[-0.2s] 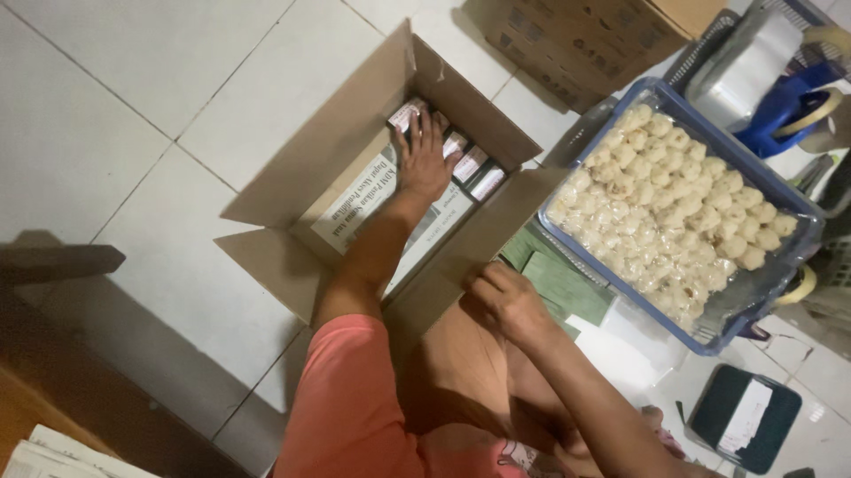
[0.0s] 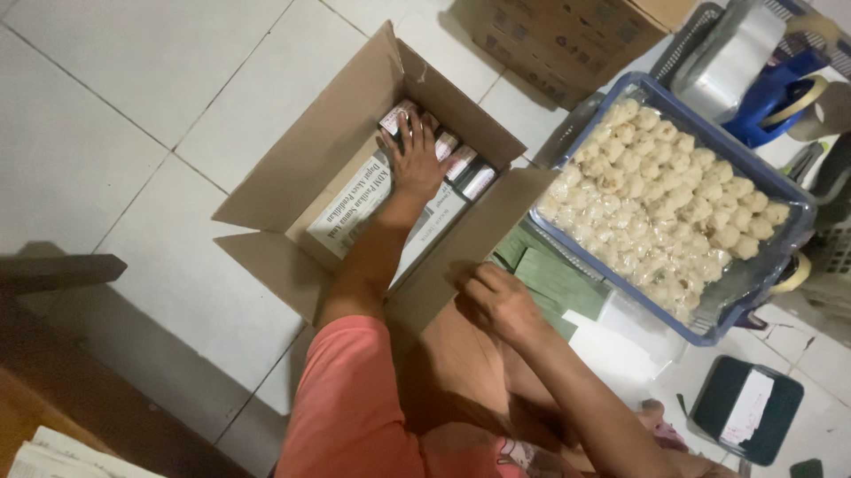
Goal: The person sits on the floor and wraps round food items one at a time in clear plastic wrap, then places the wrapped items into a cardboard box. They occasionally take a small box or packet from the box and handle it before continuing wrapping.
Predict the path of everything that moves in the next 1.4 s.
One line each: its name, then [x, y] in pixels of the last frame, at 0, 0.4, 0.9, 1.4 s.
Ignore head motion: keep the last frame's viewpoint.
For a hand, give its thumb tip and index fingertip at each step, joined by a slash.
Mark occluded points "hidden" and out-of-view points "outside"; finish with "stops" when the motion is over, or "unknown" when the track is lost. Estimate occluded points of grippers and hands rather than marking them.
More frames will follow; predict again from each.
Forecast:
clear plastic wrap sheet: [622, 343] [622, 343] [622, 343] [636, 364]
left hand: [461, 154]/[425, 116] [475, 167]/[439, 132] [603, 372]/[598, 360] [641, 416]/[639, 411]
right hand: [462, 297]/[458, 282] [481, 336]/[464, 308] [695, 421]/[692, 411] [735, 422]/[741, 411]

